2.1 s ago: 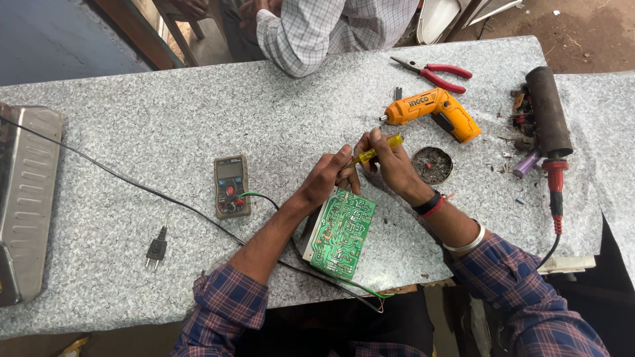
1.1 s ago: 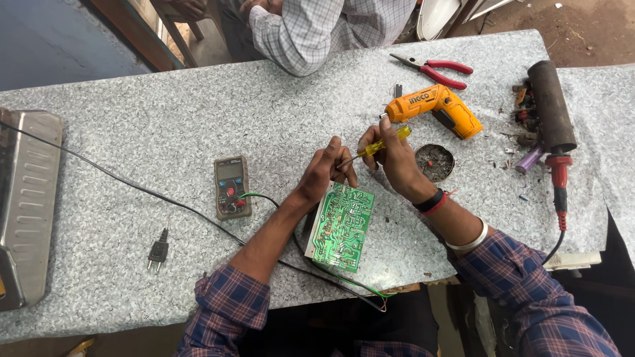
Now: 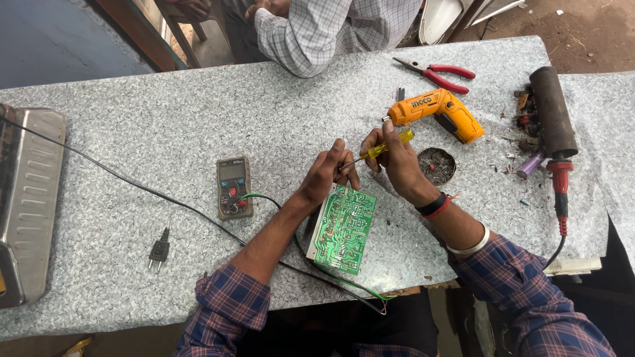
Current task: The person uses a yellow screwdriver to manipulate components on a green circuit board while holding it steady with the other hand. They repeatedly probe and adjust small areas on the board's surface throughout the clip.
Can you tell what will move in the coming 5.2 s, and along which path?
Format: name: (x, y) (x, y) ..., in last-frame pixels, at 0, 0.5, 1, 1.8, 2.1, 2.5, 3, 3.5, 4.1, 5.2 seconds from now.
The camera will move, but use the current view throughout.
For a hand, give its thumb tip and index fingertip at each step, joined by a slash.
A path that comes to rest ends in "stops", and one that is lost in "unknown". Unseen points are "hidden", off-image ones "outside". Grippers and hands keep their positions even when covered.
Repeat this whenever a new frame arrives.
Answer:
yellow-handled screwdriver: (376, 151) (374, 151) (375, 152) (376, 153) (369, 157) (366, 160) (367, 161) (365, 163) (362, 168) (362, 169)
green circuit board: (343, 229) (342, 229) (343, 229) (341, 220) stops
left hand: (336, 140)/(343, 172) (334, 140)/(342, 173) (334, 141)/(342, 175) (317, 133)/(349, 149) (312, 133)/(346, 140) (311, 132)/(345, 138) (309, 134)/(343, 138) (311, 131)/(348, 142) (312, 132)/(350, 147) (313, 132)/(351, 148)
right hand: (392, 123)/(365, 155) (389, 124)/(362, 156) (391, 124)/(362, 156) (366, 142)/(357, 156) (352, 158)/(345, 154) (348, 164)/(344, 164) (350, 157)/(342, 162) (347, 166)/(339, 165) (344, 179)/(339, 171) (345, 181)/(339, 171)

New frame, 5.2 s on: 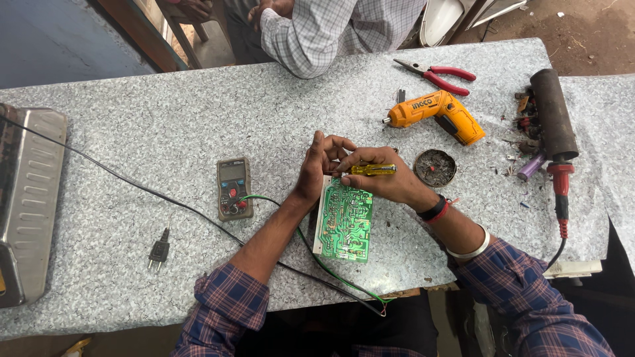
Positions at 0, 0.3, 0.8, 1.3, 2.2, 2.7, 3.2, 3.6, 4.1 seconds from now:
yellow-handled screwdriver: (363, 171) (362, 170) (363, 170) (362, 172) (366, 159) (373, 150) (372, 149) (378, 149) (375, 157)
green circuit board: (344, 219) (343, 218) (344, 219) (344, 220) (355, 210) (359, 200) (355, 203) (350, 201) (346, 210)
right hand: (346, 182)/(339, 173) (345, 182)/(339, 172) (345, 181)/(340, 172) (344, 183)/(340, 173) (349, 170)/(347, 158) (355, 158)/(356, 148) (355, 156)/(354, 148) (369, 144)/(359, 151) (362, 153)/(356, 165)

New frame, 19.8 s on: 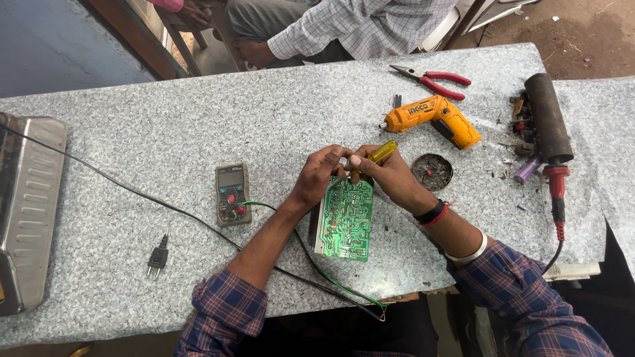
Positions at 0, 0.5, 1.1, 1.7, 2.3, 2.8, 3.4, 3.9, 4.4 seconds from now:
left hand: (337, 148)/(353, 159) (336, 148)/(352, 159) (339, 151)/(352, 159) (344, 155)/(352, 158) (349, 160)/(354, 157) stops

